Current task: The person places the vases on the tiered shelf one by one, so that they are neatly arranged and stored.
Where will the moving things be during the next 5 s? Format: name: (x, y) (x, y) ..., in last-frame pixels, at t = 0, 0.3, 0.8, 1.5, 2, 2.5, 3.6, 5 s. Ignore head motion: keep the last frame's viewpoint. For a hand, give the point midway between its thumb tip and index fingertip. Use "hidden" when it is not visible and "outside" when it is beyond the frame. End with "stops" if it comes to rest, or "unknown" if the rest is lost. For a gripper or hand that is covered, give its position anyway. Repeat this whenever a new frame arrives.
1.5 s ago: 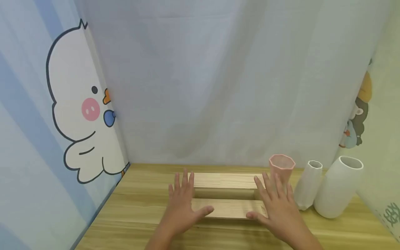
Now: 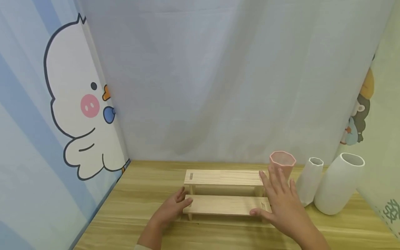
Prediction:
right hand: (250, 187) (251, 186) (259, 182) (302, 167) (329, 163) (352, 163) (342, 153) (334, 156)

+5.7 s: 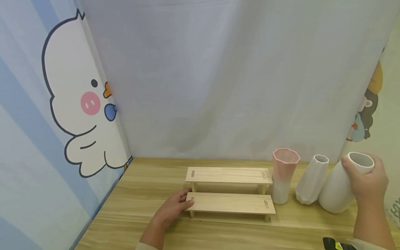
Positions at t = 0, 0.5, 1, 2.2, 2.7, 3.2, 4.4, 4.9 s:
large smooth white vase: (343, 184) (343, 184) (344, 183) (347, 191) (346, 192) (336, 192) (314, 195) (304, 198)
right hand: (341, 155) (342, 155) (344, 154) (346, 162) (344, 163) (333, 162) (308, 167) (298, 170)

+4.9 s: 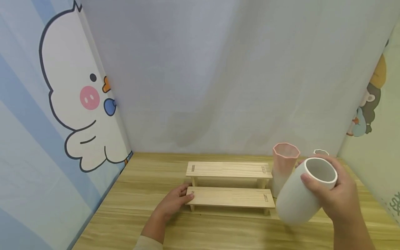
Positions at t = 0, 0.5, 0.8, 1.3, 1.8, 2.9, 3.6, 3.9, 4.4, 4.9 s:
large smooth white vase: (304, 192) (293, 195) (285, 198) (270, 203) (248, 214) (234, 219) (229, 199) (227, 191) (224, 183) (221, 179)
right hand: (298, 164) (287, 168) (277, 172) (259, 179) (237, 190) (222, 195) (218, 176) (217, 166) (215, 159) (211, 154)

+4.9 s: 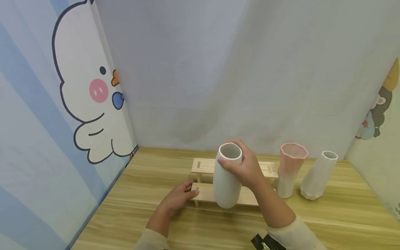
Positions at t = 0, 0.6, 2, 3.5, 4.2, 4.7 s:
large smooth white vase: (227, 176) (221, 172) (212, 170) (209, 170) stops
right hand: (218, 151) (211, 147) (201, 143) (199, 142) (202, 138) (212, 136)

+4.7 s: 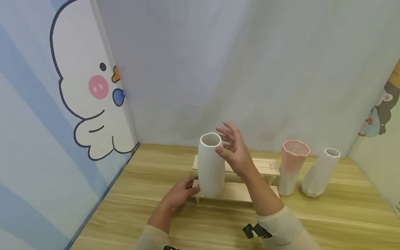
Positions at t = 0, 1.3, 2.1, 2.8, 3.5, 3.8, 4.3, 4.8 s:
right hand: (215, 133) (232, 151) (253, 157) (281, 156) (310, 153) (331, 149) (348, 146) (333, 146)

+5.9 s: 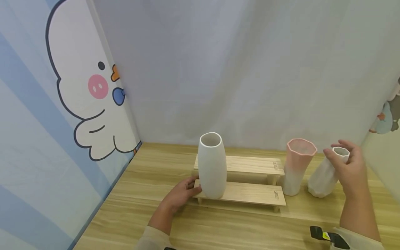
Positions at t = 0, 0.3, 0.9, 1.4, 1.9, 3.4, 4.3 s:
small ribbed white vase: (327, 173) (327, 173) (328, 175) (333, 177) (342, 182) hidden hidden
right hand: (322, 144) (319, 145) (319, 150) (326, 150) (333, 149) (322, 149) (306, 150)

